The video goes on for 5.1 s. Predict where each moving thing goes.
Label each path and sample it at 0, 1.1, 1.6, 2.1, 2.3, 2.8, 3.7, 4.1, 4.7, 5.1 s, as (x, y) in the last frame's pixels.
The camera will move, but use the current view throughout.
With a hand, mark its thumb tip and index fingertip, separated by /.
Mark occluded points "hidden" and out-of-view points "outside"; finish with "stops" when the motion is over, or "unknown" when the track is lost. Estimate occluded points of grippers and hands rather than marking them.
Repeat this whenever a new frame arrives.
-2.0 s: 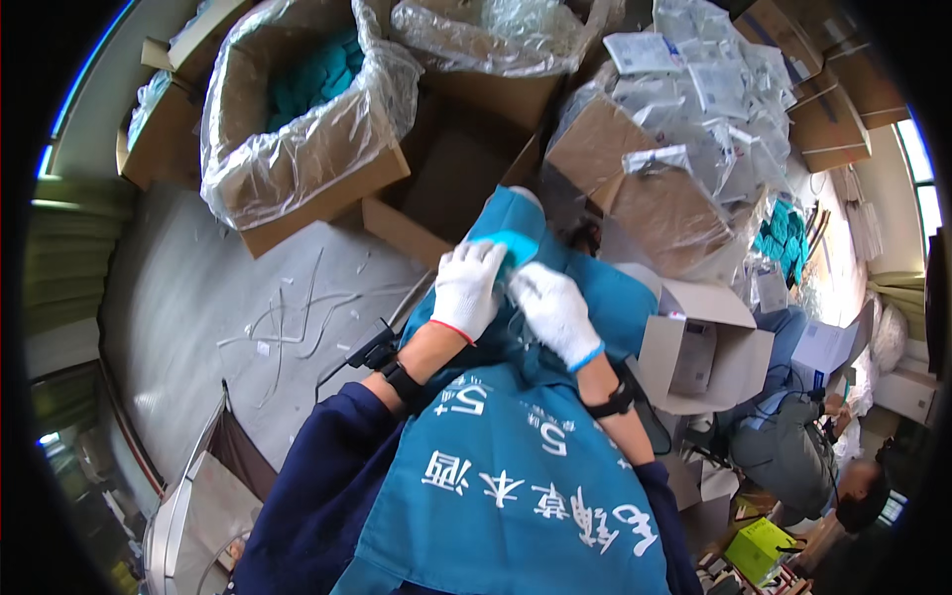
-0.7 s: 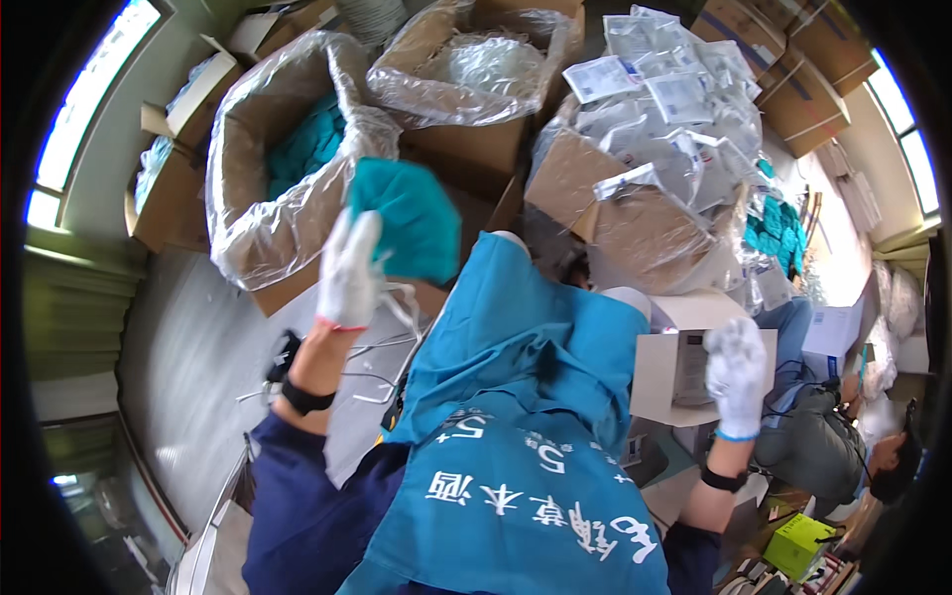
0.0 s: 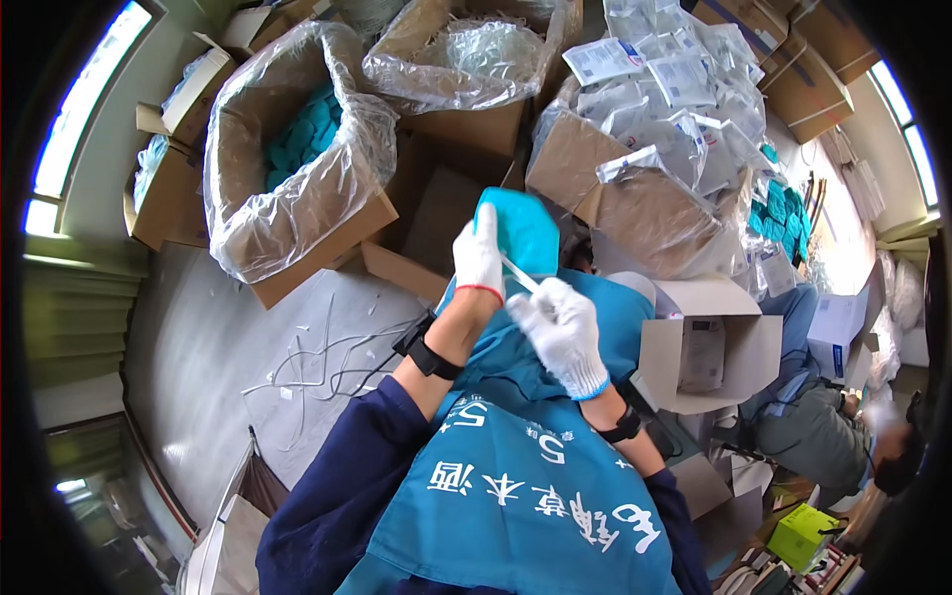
teal folded face mask: (519, 232) (441, 266) (286, 140) (277, 144) hidden hidden hidden hidden hidden hidden
white elastic mask straps: (521, 277) (640, 393) (608, 378) (592, 381) (592, 365) (601, 316) (573, 299) (511, 98) hidden hidden
left hand: (484, 203)/(505, 217) (418, 248)/(422, 256) (286, 139)/(300, 137) (309, 141)/(290, 139) (308, 154)/(277, 146) (584, 304)/(593, 317) (568, 303)/(568, 295) (522, 107)/(519, 98) (458, 93)/(455, 90) (503, 239)/(507, 208)
right hand: (539, 288)/(548, 311) (659, 358)/(649, 378) (630, 341)/(620, 367) (610, 339)/(603, 364) (616, 327)/(605, 353) (654, 291)/(630, 305) (613, 304)/(569, 285) (614, 336)/(591, 334) (685, 361)/(672, 361) (675, 344)/(681, 339)

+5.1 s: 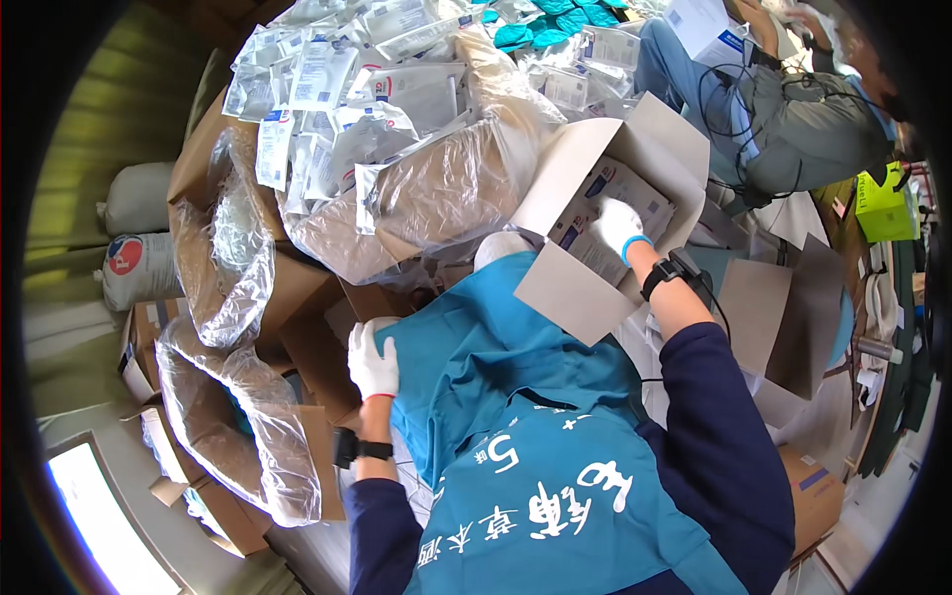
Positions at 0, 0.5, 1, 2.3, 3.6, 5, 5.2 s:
printed white mask packet: (629, 201) (637, 230) (486, 373) (412, 395) (402, 87) hidden hidden
teal folded face mask: hidden hidden hidden (415, 396) (347, 390) (314, 376) (334, 376)
white elastic mask straps: hidden hidden hidden hidden (386, 432) (384, 397) (406, 399)
left hand: (385, 338)/(363, 318) (419, 326)/(399, 308) (483, 346)/(485, 334) (356, 396)/(362, 394) (342, 412)/(345, 413) (307, 400)/(309, 387) (328, 396)/(336, 390)
right hand: (597, 224)/(599, 210) (662, 196)/(663, 184) (509, 333)/(494, 301) (455, 386)/(436, 369) (412, 137)/(419, 120) (428, 416)/(435, 420) (462, 398)/(476, 409)

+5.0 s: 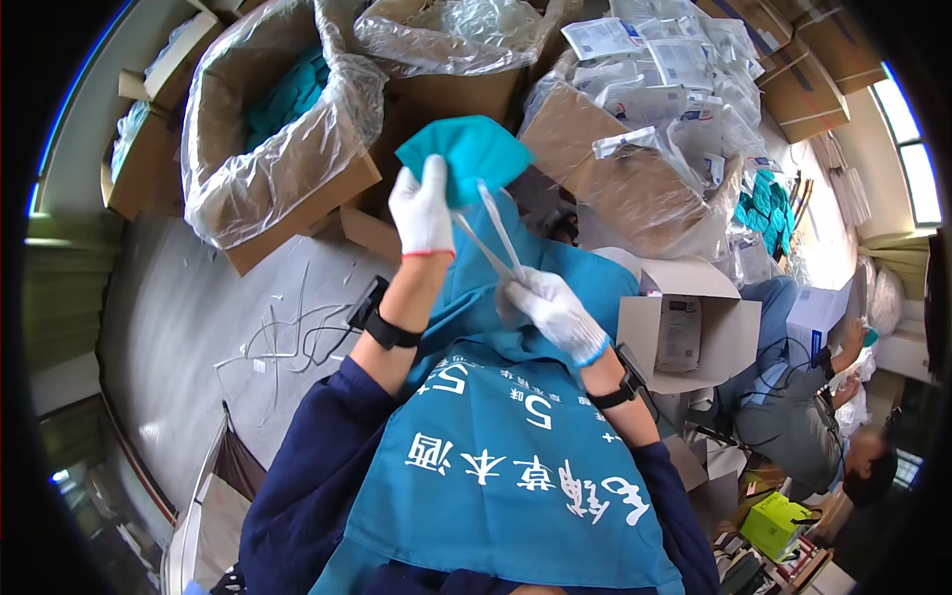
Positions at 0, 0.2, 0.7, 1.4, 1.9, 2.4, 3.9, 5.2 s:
teal folded face mask: (467, 156) (428, 176) (453, 216) (447, 231) stops
white elastic mask straps: (492, 238) (490, 259) (489, 259) (509, 270) (505, 270) (506, 270) (503, 251) (494, 262)
left hand: (434, 158)/(445, 155) (402, 180)/(411, 185) (465, 225)/(464, 198) (523, 267)/(513, 281) (522, 264)/(510, 279) (523, 268)/(508, 282) (496, 220)/(498, 252) (503, 274)/(497, 276)
right hand: (508, 291)/(500, 298) (536, 308)/(530, 327) (510, 290)/(499, 289) (545, 266)/(519, 295) (544, 269)/(540, 283) (522, 283)/(521, 290) (531, 309)/(528, 312) (516, 308)/(522, 319)

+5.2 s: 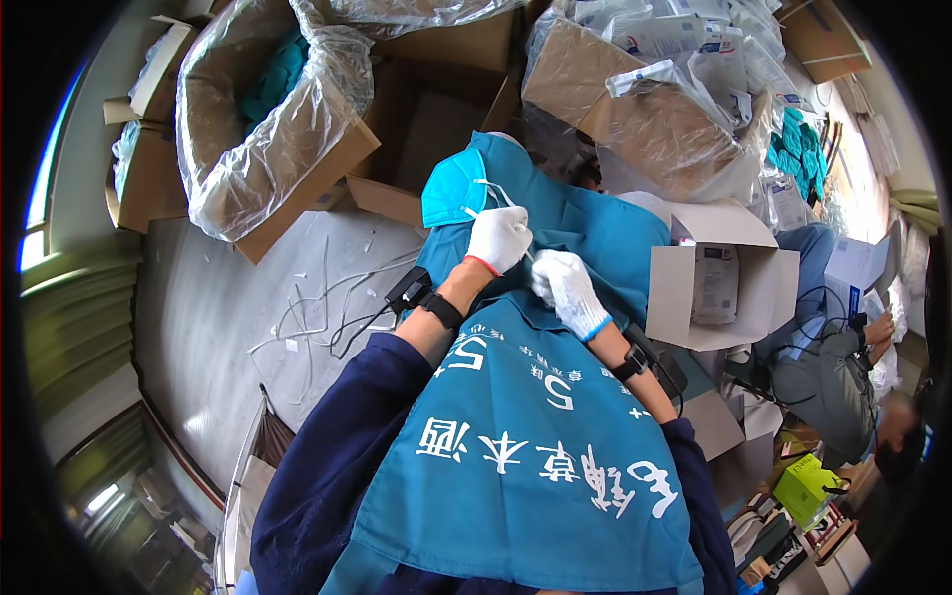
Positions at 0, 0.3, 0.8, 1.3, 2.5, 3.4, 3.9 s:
teal folded face mask: (454, 189) (459, 189) (458, 187) (460, 189) (532, 270) (480, 169) (511, 199)
white elastic mask straps: (510, 217) (514, 216) (500, 194) (501, 197) (558, 235) (511, 199) (558, 222)
left hand: (522, 228)/(516, 231) (528, 233)/(525, 236) (524, 225)/(516, 227) (526, 232)/(527, 235) (548, 255)/(517, 261) (484, 195)/(486, 190) (519, 226)/(517, 227)
right hand: (537, 264)/(545, 277) (556, 287)/(563, 306) (610, 284)/(589, 275) (523, 112)/(519, 105) (604, 151)/(600, 170) (490, 239)/(503, 218) (606, 186)/(585, 193)

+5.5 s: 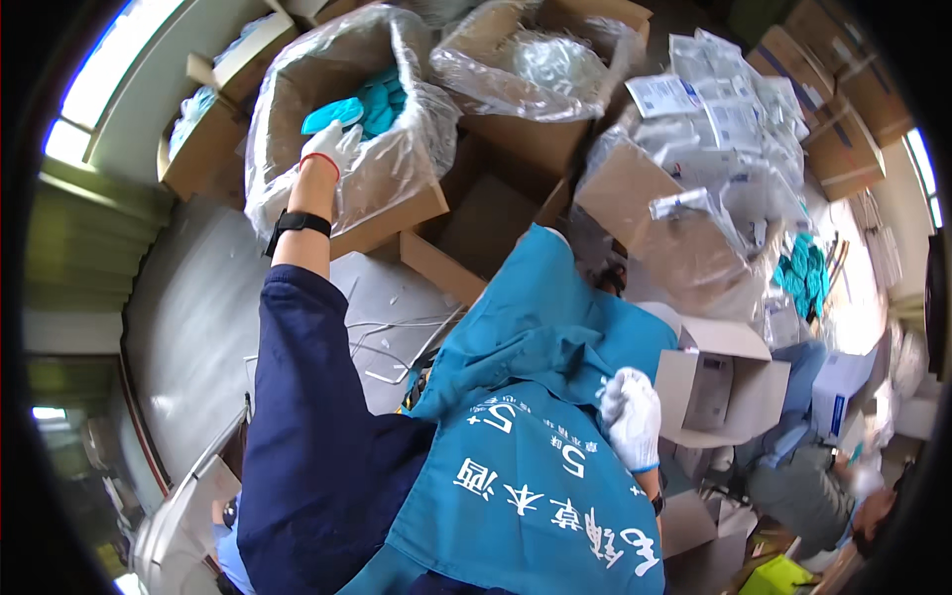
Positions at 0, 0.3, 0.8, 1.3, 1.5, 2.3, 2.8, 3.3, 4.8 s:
white elastic mask straps: (607, 393) (622, 360) (609, 334) (589, 326) (553, 274) hidden hidden hidden hidden
printed white mask packet: (710, 391) (710, 391) (710, 391) (710, 391) (710, 391) (710, 391) (703, 389) (709, 391) (602, 379)
left hand: (352, 136)/(350, 129) (550, 253)/(560, 228) (589, 322)/(591, 331) (584, 339)/(579, 336) (547, 288)/(550, 292) (542, 243)/(527, 247) (540, 240)/(526, 248) (542, 239)/(528, 247) (603, 366)/(599, 364)
right hand: (628, 379)/(623, 376) (667, 341)/(657, 339) (644, 334)/(636, 325) (602, 338)/(599, 317) (608, 354)/(593, 339) (705, 383)/(696, 383) (686, 354)/(696, 351) (714, 363)/(716, 359) (624, 360)/(634, 362)

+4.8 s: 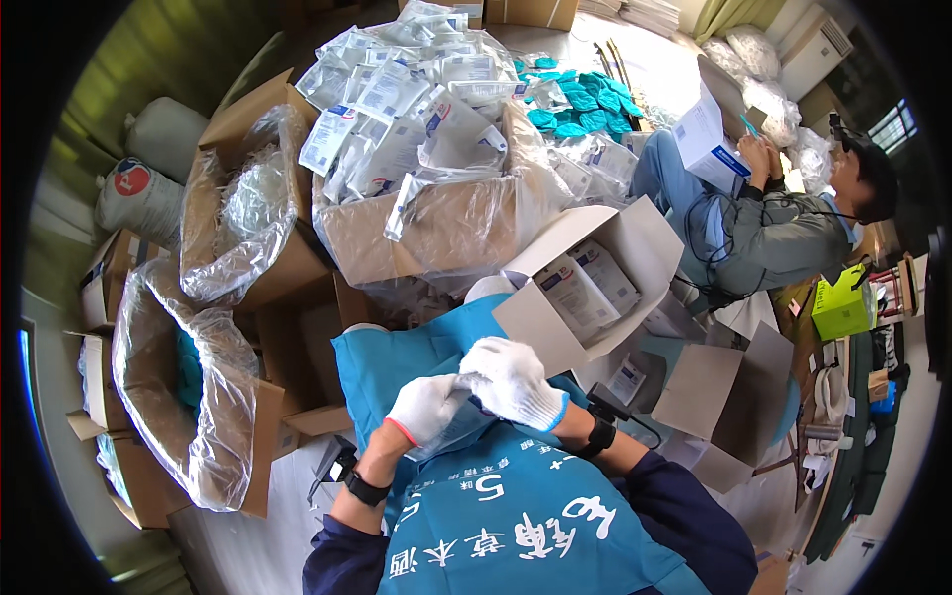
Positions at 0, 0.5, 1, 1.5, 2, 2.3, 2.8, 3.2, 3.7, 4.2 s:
printed white mask packet: (461, 409) (438, 402) (391, 345) (416, 357) (405, 371) (376, 382) (425, 120) (322, 126) (322, 126) hidden
teal folded face mask: hidden hidden (386, 351) (418, 364) (397, 379) (365, 390) (290, 395) (352, 360) (401, 308) (371, 314)
left hand: (462, 392)/(463, 389) (444, 396)/(439, 403) (353, 349)/(356, 338) (395, 354)/(399, 351) (375, 379)/(365, 365) (330, 390)/(321, 382) (266, 400)/(253, 388) (330, 362)/(331, 359) (391, 376)/(336, 334) (388, 339)/(409, 351)
right hand: (462, 379)/(469, 372) (426, 332)/(435, 336) (438, 356)/(430, 357) (465, 351)/(460, 348) (462, 344)/(446, 337) (443, 345)/(431, 341) (484, 161)/(489, 157) (369, 346)/(369, 338) (420, 291)/(423, 292) (419, 274)/(393, 304)

